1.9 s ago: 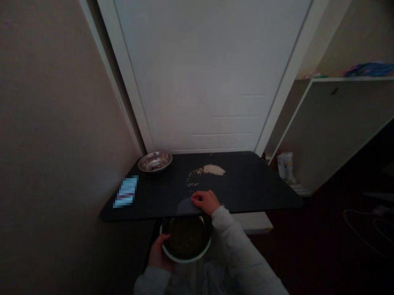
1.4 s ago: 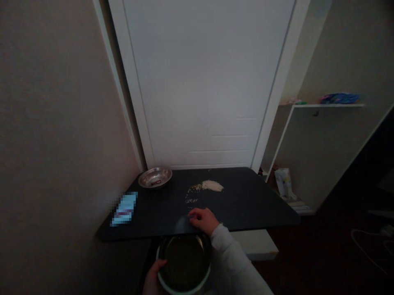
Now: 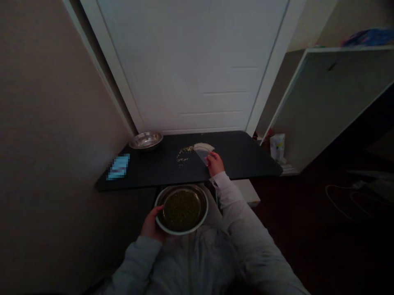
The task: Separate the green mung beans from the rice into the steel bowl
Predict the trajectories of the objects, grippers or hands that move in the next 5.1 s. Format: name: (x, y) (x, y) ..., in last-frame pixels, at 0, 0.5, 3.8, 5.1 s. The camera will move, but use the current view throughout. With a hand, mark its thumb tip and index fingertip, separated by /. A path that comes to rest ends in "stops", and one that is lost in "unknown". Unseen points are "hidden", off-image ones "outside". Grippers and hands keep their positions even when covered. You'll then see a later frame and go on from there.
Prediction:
clear plastic scraper: (203, 154) (196, 158) (189, 162) (189, 163)
left hand: (166, 207)/(172, 204) (166, 203)/(170, 200) (169, 198)/(169, 194) unknown
right hand: (208, 156)/(209, 154) (202, 158)/(203, 155) (195, 162)/(194, 158) (194, 162)/(195, 160)

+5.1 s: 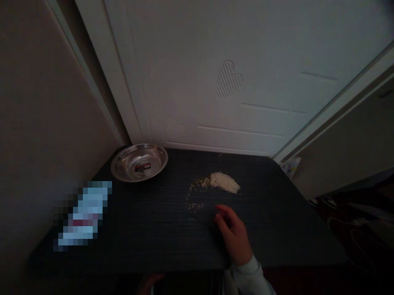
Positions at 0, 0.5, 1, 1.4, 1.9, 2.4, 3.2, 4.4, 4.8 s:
clear plastic scraper: (207, 213) (209, 213) (209, 213) (209, 213) (204, 219) (203, 226) (214, 228) (231, 203) (231, 202)

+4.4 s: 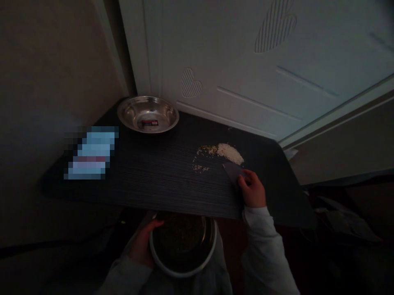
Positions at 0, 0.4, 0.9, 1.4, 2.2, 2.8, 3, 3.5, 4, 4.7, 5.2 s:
steel bowl of green mung beans: (183, 243) (183, 242) (184, 242) (186, 241) (186, 242) (186, 242) (187, 242) (187, 241) (187, 241) (187, 243) (193, 243)
clear plastic scraper: (232, 172) (232, 171) (232, 171) (222, 175) (221, 176) (221, 175) (220, 173) (217, 175) (213, 180) (211, 179) (229, 188)
left hand: (167, 222)/(172, 217) (168, 222)/(171, 215) (169, 221)/(173, 215) (171, 218)/(173, 212) (170, 218)/(173, 214) (171, 219)/(173, 214) (172, 217)/(174, 213) (172, 217)/(175, 214) (171, 218)/(174, 214) (171, 218)/(174, 213) (177, 219)/(181, 214)
right hand: (239, 177)/(241, 172) (240, 175)/(241, 170) (241, 175)/(241, 171) (232, 179)/(232, 173) (229, 180)/(228, 174) (229, 177)/(229, 171) (230, 178)/(228, 171) (229, 179)/(226, 172) (223, 183)/(220, 177) (221, 182)/(219, 175) (240, 193)/(237, 184)

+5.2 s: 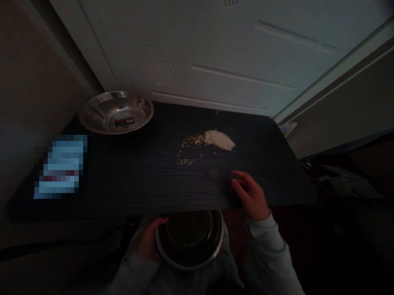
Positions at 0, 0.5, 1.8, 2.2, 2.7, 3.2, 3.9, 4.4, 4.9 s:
steel bowl of green mung beans: (190, 238) (190, 240) (187, 231) (192, 233) (183, 234) (182, 235) (174, 236) (180, 231) (179, 227)
clear plastic scraper: (220, 178) (229, 179) (198, 192) (207, 185) (199, 170) (189, 170) (176, 187) (173, 194) (173, 196)
left hand: (171, 217)/(175, 212) (171, 227)/(173, 224) (170, 223)/(173, 222) (173, 218)/(176, 218) (164, 215)/(165, 211) (161, 214)/(160, 214) (155, 220)/(158, 215) (159, 220)/(164, 214) (158, 221)/(161, 210)
right hand: (232, 181)/(229, 172) (240, 181)/(237, 174) (210, 193)/(205, 186) (217, 187)/(212, 179) (211, 172)/(208, 165) (200, 173)/(198, 168) (189, 187)/(185, 181) (185, 199)/(180, 192) (190, 201)/(181, 193)

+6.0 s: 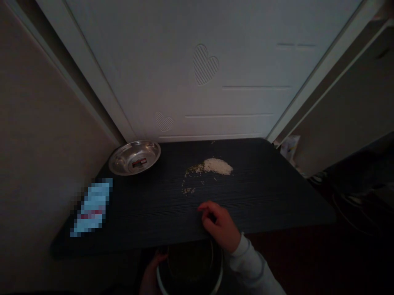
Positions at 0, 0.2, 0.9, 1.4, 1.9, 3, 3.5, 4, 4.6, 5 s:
steel bowl of green mung beans: (190, 268) (191, 268) (191, 267) (190, 272) (189, 273) (193, 271) (197, 276) (196, 274) stops
clear plastic scraper: (193, 216) (192, 215) (193, 214) (202, 199) (207, 195) (207, 190) (217, 180) (222, 173) (216, 175) (203, 182)
left hand: (172, 254)/(171, 251) (172, 251)/(171, 248) (172, 252)/(172, 245) (171, 254)/(172, 248) (171, 255)/(174, 248) (174, 251)/(175, 248) (173, 254)/(173, 243) unknown
right hand: (205, 219)/(197, 212) (205, 219)/(197, 213) (205, 218)/(198, 211) (211, 200)/(210, 193) (216, 197)/(216, 190) (213, 194)/(213, 187) (224, 182)/(225, 177) (230, 177)/(229, 170) (226, 176)/(224, 169) (213, 184)/(208, 177)

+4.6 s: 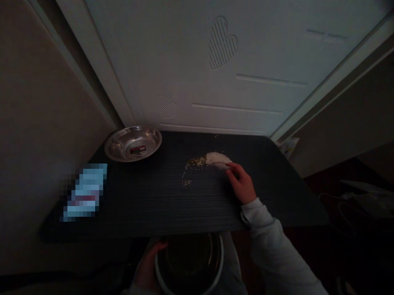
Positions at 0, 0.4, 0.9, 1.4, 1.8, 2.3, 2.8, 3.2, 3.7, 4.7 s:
steel bowl of green mung beans: (189, 261) (188, 263) (189, 265) (189, 266) (188, 264) (186, 265) (185, 264) (185, 262) (191, 263) (154, 268)
clear plastic scraper: (218, 170) (204, 175) (199, 179) (197, 179) (196, 181) (190, 190) (185, 206) (184, 207) (198, 220) (153, 225)
left hand: (171, 243)/(175, 240) (170, 243)/(172, 242) (170, 243)/(172, 237) (171, 244)/(174, 238) (169, 244)/(172, 239) (166, 244)/(170, 238) (165, 243)/(168, 234) (163, 243)/(167, 235) (168, 245)/(175, 235) (130, 262)/(133, 259)
right hand: (229, 172)/(227, 164) (214, 178)/(210, 171) (212, 182)/(207, 176) (210, 183)/(205, 176) (210, 184)/(204, 179) (201, 195)/(197, 187) (197, 208)/(194, 199) (197, 211)/(193, 203) (211, 219)/(205, 211) (166, 221)/(162, 213)

